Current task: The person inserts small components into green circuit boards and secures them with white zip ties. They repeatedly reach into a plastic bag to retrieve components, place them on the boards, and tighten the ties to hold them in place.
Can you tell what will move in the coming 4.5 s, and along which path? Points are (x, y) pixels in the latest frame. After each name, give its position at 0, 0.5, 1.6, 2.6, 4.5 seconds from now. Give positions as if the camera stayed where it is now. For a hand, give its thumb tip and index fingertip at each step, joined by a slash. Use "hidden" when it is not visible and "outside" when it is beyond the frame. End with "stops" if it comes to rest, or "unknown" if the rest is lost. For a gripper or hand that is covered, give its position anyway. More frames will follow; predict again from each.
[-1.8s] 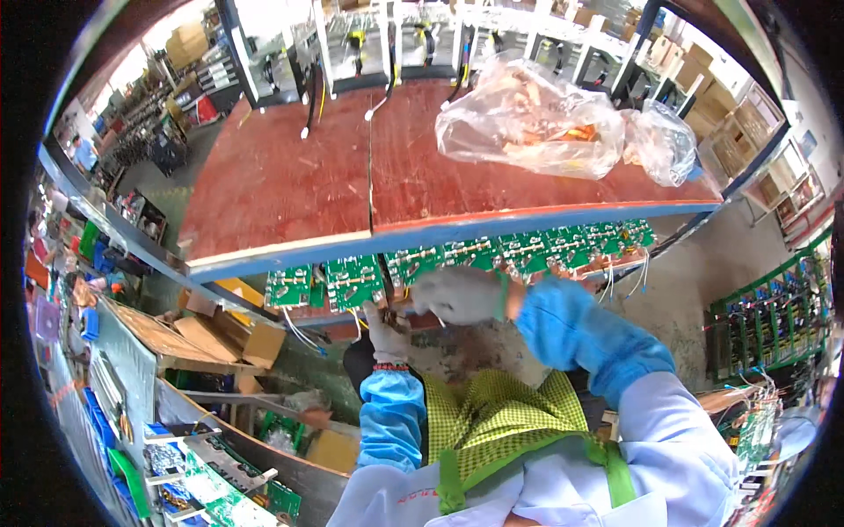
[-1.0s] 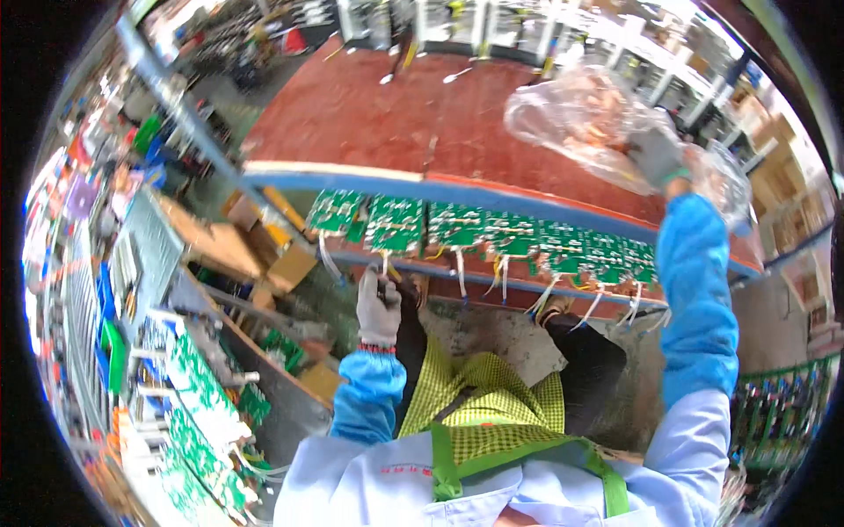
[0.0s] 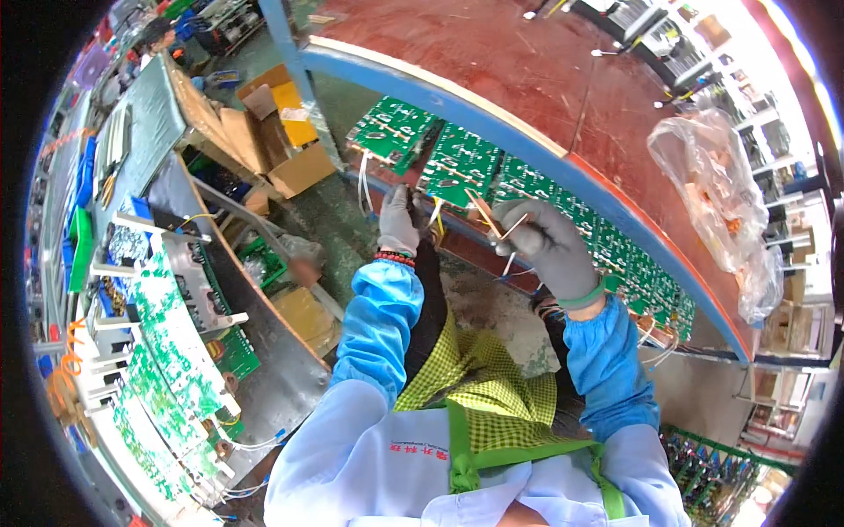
bent copper strips: (489, 220) (744, 229) hidden hidden hidden
left hand: (401, 187)/(408, 186) (410, 184)/(419, 181) (413, 187)/(413, 181) (411, 180)/(421, 193) (411, 188)/(429, 185)
right hand: (522, 226)/(508, 221) (738, 247)/(739, 239) (756, 267)/(760, 255) (803, 301)/(806, 291) (426, 206)/(428, 207)

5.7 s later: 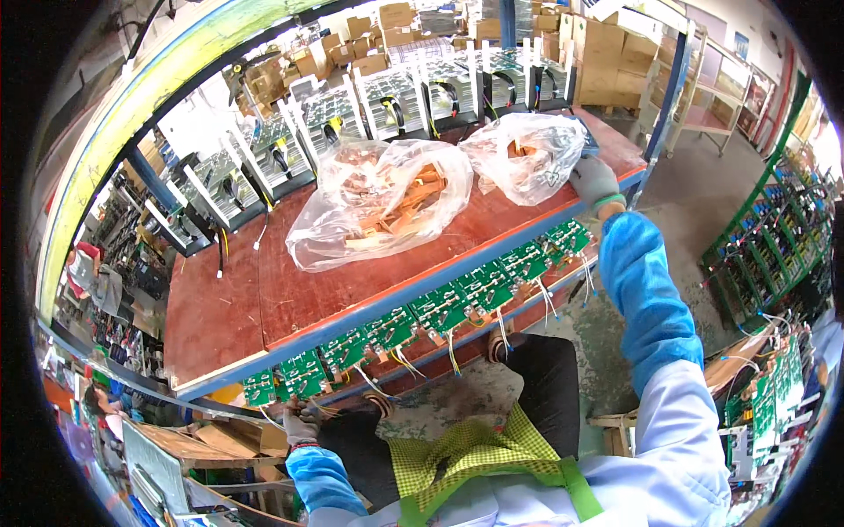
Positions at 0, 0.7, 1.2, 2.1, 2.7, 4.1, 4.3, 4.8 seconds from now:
left hand: (291, 398)/(294, 402) (287, 409)/(293, 411) (297, 399)/(304, 397) (304, 394)/(312, 392) (308, 397)/(315, 392) (318, 395)/(319, 385) stops
right hand: (571, 170)/(575, 168) (575, 138)/(569, 128) (595, 125)/(590, 108) (297, 390)/(295, 387) (304, 393)/(303, 390) stops

